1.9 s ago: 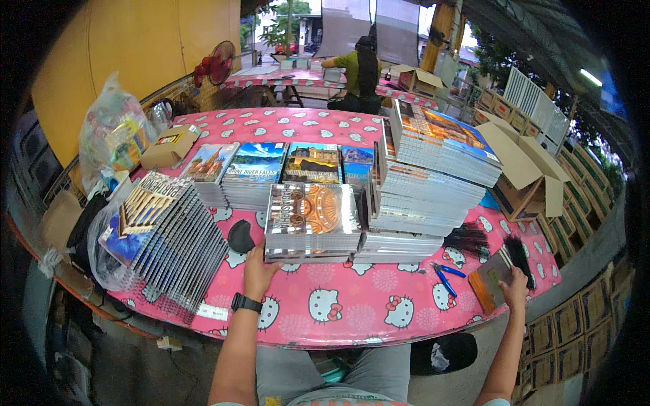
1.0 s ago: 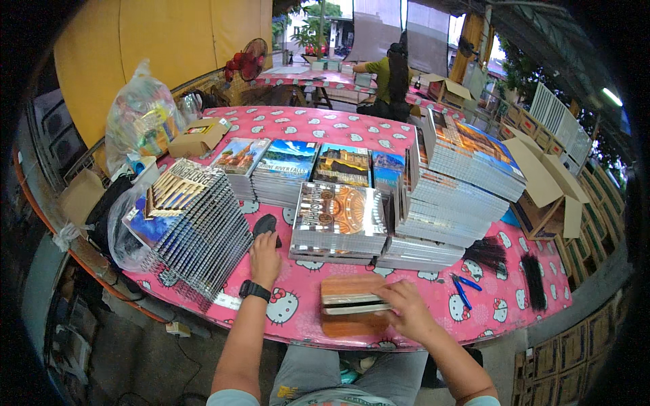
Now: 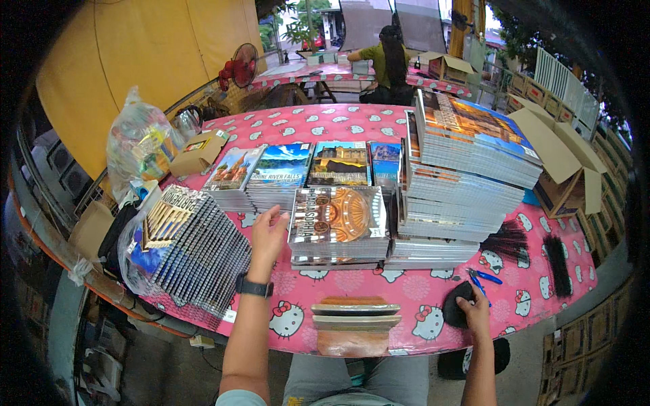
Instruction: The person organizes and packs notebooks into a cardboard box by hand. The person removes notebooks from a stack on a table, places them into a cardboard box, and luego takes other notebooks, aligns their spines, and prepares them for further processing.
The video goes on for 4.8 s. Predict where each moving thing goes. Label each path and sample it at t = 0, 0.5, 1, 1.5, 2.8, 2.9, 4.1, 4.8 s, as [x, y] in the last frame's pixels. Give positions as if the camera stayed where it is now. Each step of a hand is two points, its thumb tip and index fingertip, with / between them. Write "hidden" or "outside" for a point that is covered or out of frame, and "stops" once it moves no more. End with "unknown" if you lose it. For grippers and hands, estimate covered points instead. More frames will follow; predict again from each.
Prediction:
Hagia Sophia notebook with orange dome cover: [338, 214] [327, 212] [369, 291] [372, 325] [341, 314] [340, 315] [342, 305] [345, 308]
black spiral binding coil: hidden hidden hidden hidden hidden hidden [430, 316] [426, 335]
left hand: [285, 218]/[279, 209] [272, 216]/[270, 215] [295, 294]/[292, 283] [301, 313]/[300, 307] [280, 288]/[288, 288] [280, 288]/[287, 288] [394, 325]/[395, 313] [392, 328]/[394, 322]
right hand: [460, 299]/[464, 286] [482, 294]/[488, 281] [414, 308]/[414, 297] [414, 316]/[412, 309] [483, 262]/[489, 254] [482, 261]/[488, 254] [424, 320]/[420, 308] [414, 334]/[405, 320]

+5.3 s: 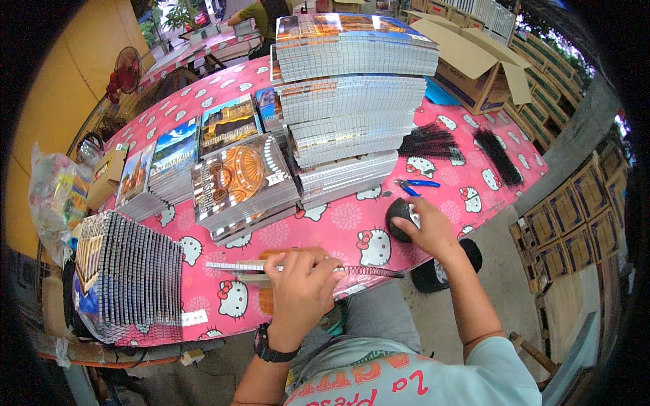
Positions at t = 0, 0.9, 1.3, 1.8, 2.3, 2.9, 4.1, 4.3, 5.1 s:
wooden slotted book stand: [284, 280] [280, 273] [277, 277] [291, 286] [298, 290] [291, 284] stops
black rubber pad: [401, 219] [388, 206] [391, 211] [363, 242] [347, 239] [314, 249] [352, 228] [376, 231] [368, 233]
Hagia Sophia notebook with orange dome cover: [276, 268] [275, 255] [277, 257] [287, 263] [289, 266] [286, 263] [297, 259] [302, 262] [286, 290]
black spiral binding coil: [372, 271] [370, 276] [379, 283] [396, 281] [368, 276] [329, 271] [315, 252] [311, 255] [306, 271]
left hand: [342, 275]/[338, 261] [343, 276]/[337, 263] [346, 278]/[338, 261] [330, 278]/[315, 250] [325, 273]/[298, 235] [258, 256]/[223, 229] [246, 250]/[245, 233] [256, 246]/[258, 230] [325, 272]/[322, 261]
right hand: [398, 220]/[408, 202] [382, 218]/[397, 200] [383, 220]/[394, 200] [362, 251]/[359, 240] [355, 253]/[345, 241] [330, 255]/[310, 246] [353, 240]/[350, 219] [385, 239]/[384, 221] [332, 279]/[341, 258]

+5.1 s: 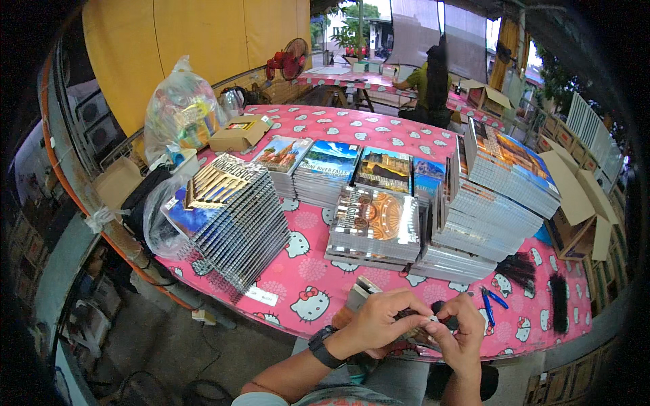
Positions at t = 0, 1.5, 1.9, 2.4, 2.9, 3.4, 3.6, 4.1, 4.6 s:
Hagia Sophia notebook with orange dome cover: [401, 317] [197, 195] [204, 194] [212, 184] stops
Hagia Sophia notebook with orange dome cover: [376, 215] [376, 215] [376, 215] [371, 216] [364, 213] [395, 295] [384, 308] [375, 319] [389, 313]
black spiral binding coil: [411, 313] [221, 208] [226, 208] [230, 199] stops
left hand: [420, 320]/[423, 312] [234, 199]/[235, 179] [233, 202]/[240, 177] [333, 212]/[326, 211] [310, 212]/[309, 203] [343, 271]/[344, 266] [339, 273]/[343, 264] [334, 273]/[341, 268] [339, 277]/[342, 272]
right hand: [425, 327]/[439, 315] [449, 322]/[449, 318] [468, 321]/[467, 318] [470, 318]/[469, 317] [455, 311]/[458, 303] [423, 339]/[427, 337] [426, 338]/[429, 330] [423, 348]/[428, 335] [428, 348]/[432, 336]

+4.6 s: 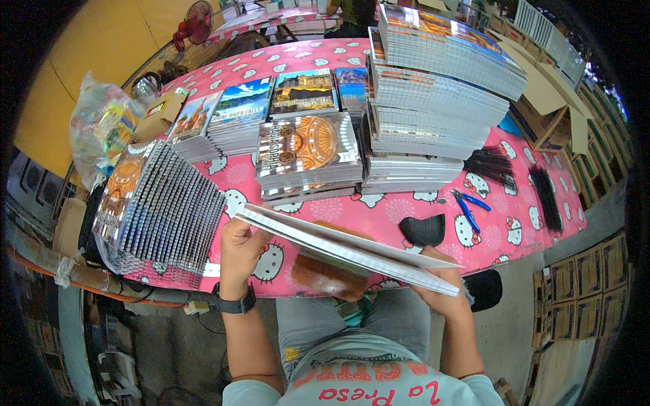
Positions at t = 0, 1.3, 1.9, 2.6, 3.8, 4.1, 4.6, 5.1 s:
wooden slotted book stand: [333, 264] [333, 264] [333, 264] [333, 264] [315, 254] [312, 258] [306, 255] [328, 263]
black rubber pad: [422, 230] [422, 230] [422, 230] [422, 230] [419, 229] [410, 233] [401, 231] [399, 243]
Hagia Sophia notebook with orange dome cover: [347, 250] [334, 242] [328, 242] [328, 235] [326, 236] [323, 234] [317, 234] [327, 236]
black spiral binding coil: hidden hidden [479, 175] [425, 255] [414, 272] [416, 267] stops
black spiral binding coil: hidden hidden [468, 187] [489, 199] stops
left hand: [274, 226]/[275, 219] [266, 213]/[273, 211] [256, 208]/[272, 200] [378, 262]/[381, 251] [398, 270]/[397, 250] [393, 263]/[392, 246] [382, 256]/[380, 243] [367, 260]/[361, 223]
right hand: [406, 280]/[407, 265] [485, 174]/[484, 169] [479, 170]/[482, 165] [418, 263]/[412, 242] [413, 236]/[438, 213] [401, 248]/[423, 215] [428, 232]/[396, 222] [416, 260]/[393, 244]

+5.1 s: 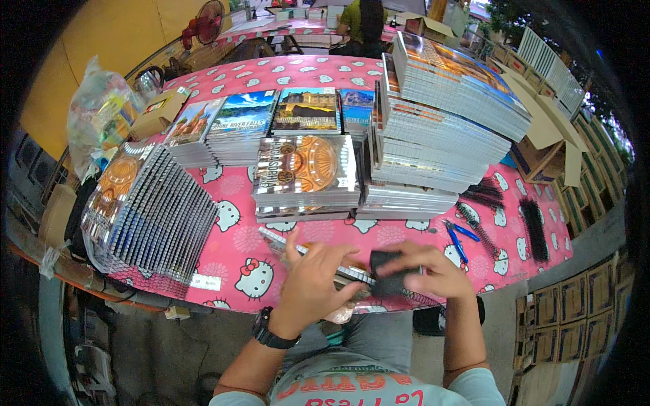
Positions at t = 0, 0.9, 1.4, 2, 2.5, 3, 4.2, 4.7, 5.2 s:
black rubber pad: [391, 272] [358, 245] [348, 241] [317, 231] [390, 256] hidden hidden [391, 253] [391, 253]
Hagia Sophia notebook with orange dome cover: [320, 260] [324, 268] [329, 261] [329, 259] [338, 264] [354, 278] [106, 142] [128, 187] [113, 188]
black spiral binding coil: [406, 293] [378, 285] [361, 271] [341, 261] [341, 258] [362, 260] hidden [150, 196] [129, 197]
left hand: [358, 286]/[355, 250] [307, 260]/[252, 210] [283, 244]/[270, 218] [279, 240]/[271, 217] [281, 237]/[287, 224] [379, 264]/[376, 247] [67, 234]/[74, 225] [83, 207]/[95, 199] [59, 274]/[42, 262]
right hand: [407, 290]/[385, 272] [375, 255]/[351, 244] [360, 245]/[343, 235] [322, 238]/[326, 217] [400, 267]/[406, 250] [394, 267]/[401, 242] [188, 22]/[198, 25] [160, 133]/[159, 138] [288, 184]/[292, 169]

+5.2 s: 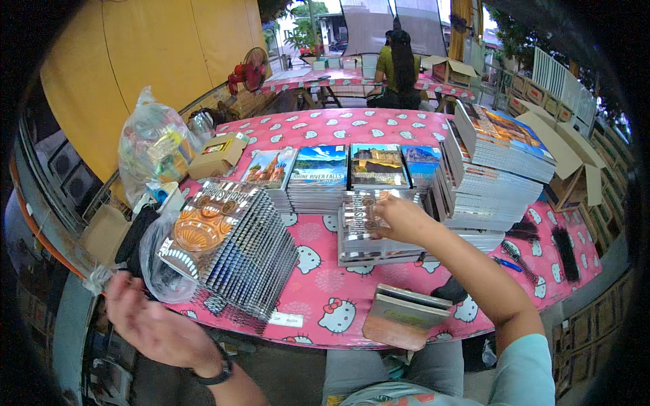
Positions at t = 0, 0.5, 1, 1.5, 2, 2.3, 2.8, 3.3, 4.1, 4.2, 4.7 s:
wooden slotted book stand: [405, 317] [405, 317] [405, 317] [405, 317] [405, 317] [405, 317] [405, 317] [405, 317] [405, 317] [405, 317] [384, 313]
Hagia Sophia notebook with orange dome cover: [378, 215] [362, 257] [419, 277] [402, 287] [380, 300] [382, 305] [386, 305] [392, 301] stops
black spiral binding coil: [519, 261] [519, 261] [519, 261] [519, 261] [519, 261] [519, 261] [529, 256] [534, 267] stops
black spiral binding coil: hidden hidden hidden hidden hidden hidden hidden [564, 236] [478, 305] [479, 301] [472, 313]
left hand: [151, 298]/[128, 282] [330, 268]/[336, 261] [373, 269]/[374, 248] [360, 278]/[360, 266] [356, 283]/[350, 261] [347, 274]/[352, 274] [351, 274]/[357, 278] [347, 273]/[347, 258] [448, 312]/[452, 304] [447, 313]/[452, 305] [452, 319]/[456, 307]
right hand: [371, 232]/[373, 219] [401, 278]/[394, 269] [454, 319]/[460, 307] [458, 313]/[462, 305] [458, 318]/[458, 283] [482, 272]/[477, 267] [514, 245]/[517, 242] [557, 241]/[560, 230] [471, 311]/[468, 300] [472, 308]/[470, 297] [471, 311]/[463, 290]

